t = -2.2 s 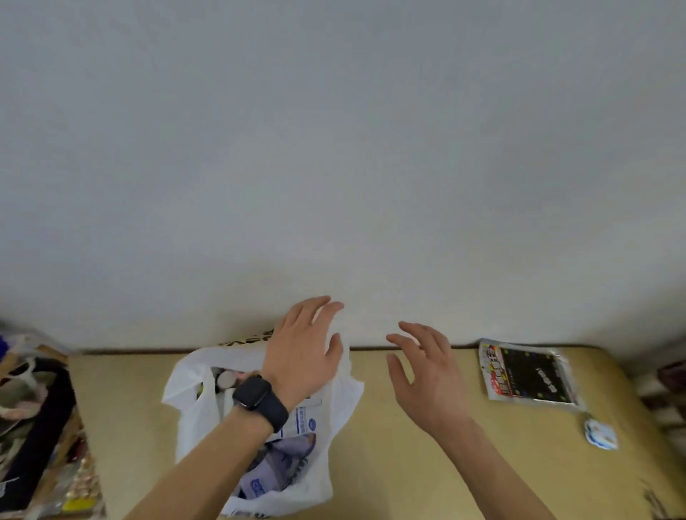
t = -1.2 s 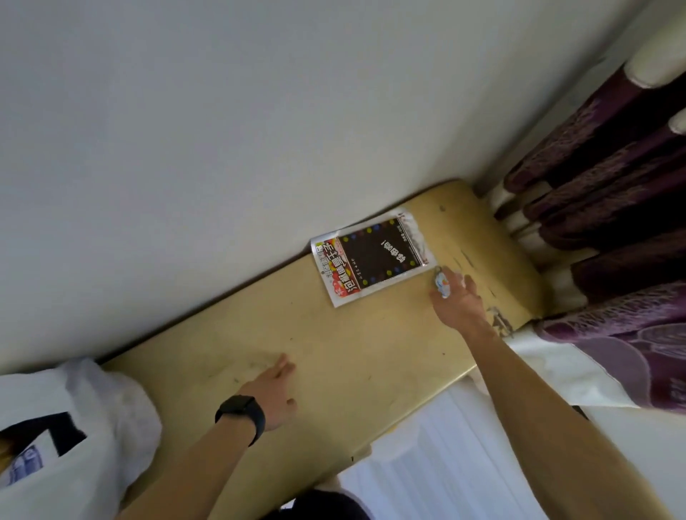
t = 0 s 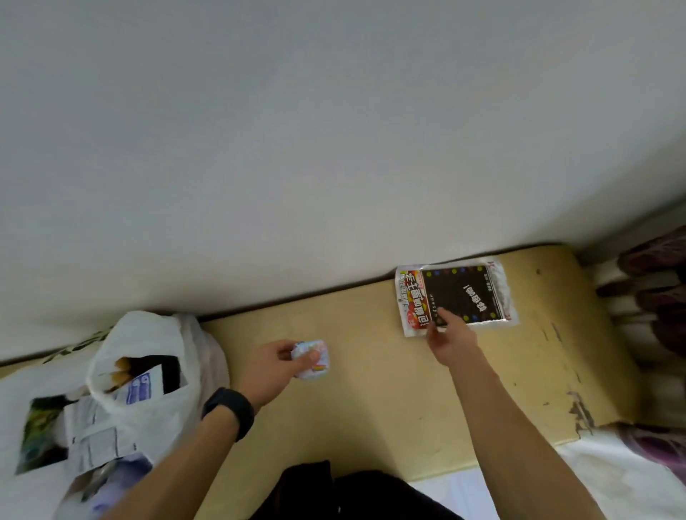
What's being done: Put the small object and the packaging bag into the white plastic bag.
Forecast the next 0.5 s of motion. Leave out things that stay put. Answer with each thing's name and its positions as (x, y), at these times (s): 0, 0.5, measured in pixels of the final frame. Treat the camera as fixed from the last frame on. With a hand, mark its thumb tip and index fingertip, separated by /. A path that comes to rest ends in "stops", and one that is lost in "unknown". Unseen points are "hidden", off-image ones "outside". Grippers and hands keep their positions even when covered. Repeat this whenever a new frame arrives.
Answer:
small blue and white packet: (311, 359) (284, 380)
black and silver packaging bag: (456, 296) (454, 314)
left hand: (318, 350)/(313, 353) (290, 370)/(291, 371)
right hand: (435, 313)/(435, 315) (446, 346)/(447, 344)

